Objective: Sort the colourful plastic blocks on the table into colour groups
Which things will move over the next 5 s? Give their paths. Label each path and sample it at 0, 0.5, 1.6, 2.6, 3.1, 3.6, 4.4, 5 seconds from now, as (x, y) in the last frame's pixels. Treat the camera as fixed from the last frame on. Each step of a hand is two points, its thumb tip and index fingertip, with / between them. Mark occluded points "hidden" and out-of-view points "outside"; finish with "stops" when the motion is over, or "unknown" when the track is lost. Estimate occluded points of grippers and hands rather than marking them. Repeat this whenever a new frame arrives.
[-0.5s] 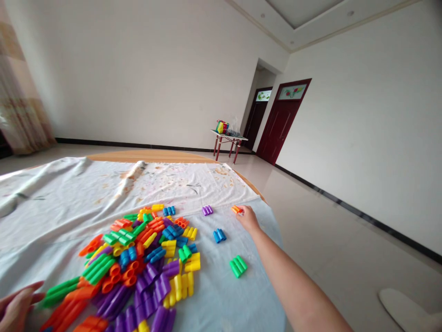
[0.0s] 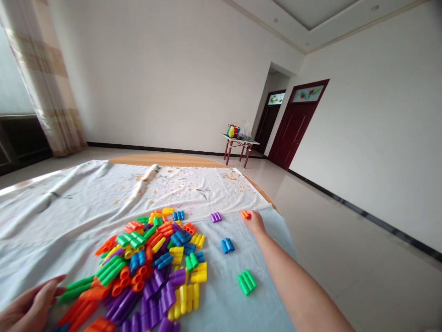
orange plastic block: (139, 279) (139, 279) (139, 279) (147, 281) (163, 273) (176, 275) (163, 277) (163, 277)
right hand: (246, 218)/(245, 214) (241, 214)/(241, 209) (135, 302)/(129, 282) (147, 297)/(146, 278) (163, 288)/(163, 264) (170, 292)/(173, 269) outside/(145, 305) (142, 331)/(128, 294)

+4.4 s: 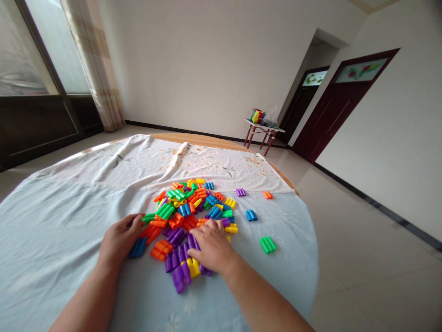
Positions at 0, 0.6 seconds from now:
right hand: (188, 252)/(191, 237) (192, 250)/(182, 226)

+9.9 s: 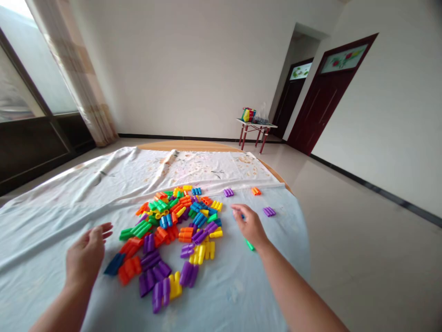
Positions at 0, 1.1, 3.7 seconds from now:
orange plastic block: (186, 234) (212, 227) (257, 190)
left hand: (101, 233)/(110, 229) (112, 237)/(118, 237) (111, 238)/(119, 238)
right hand: (236, 213)/(231, 208) (214, 229)/(213, 219) (228, 209)/(223, 205)

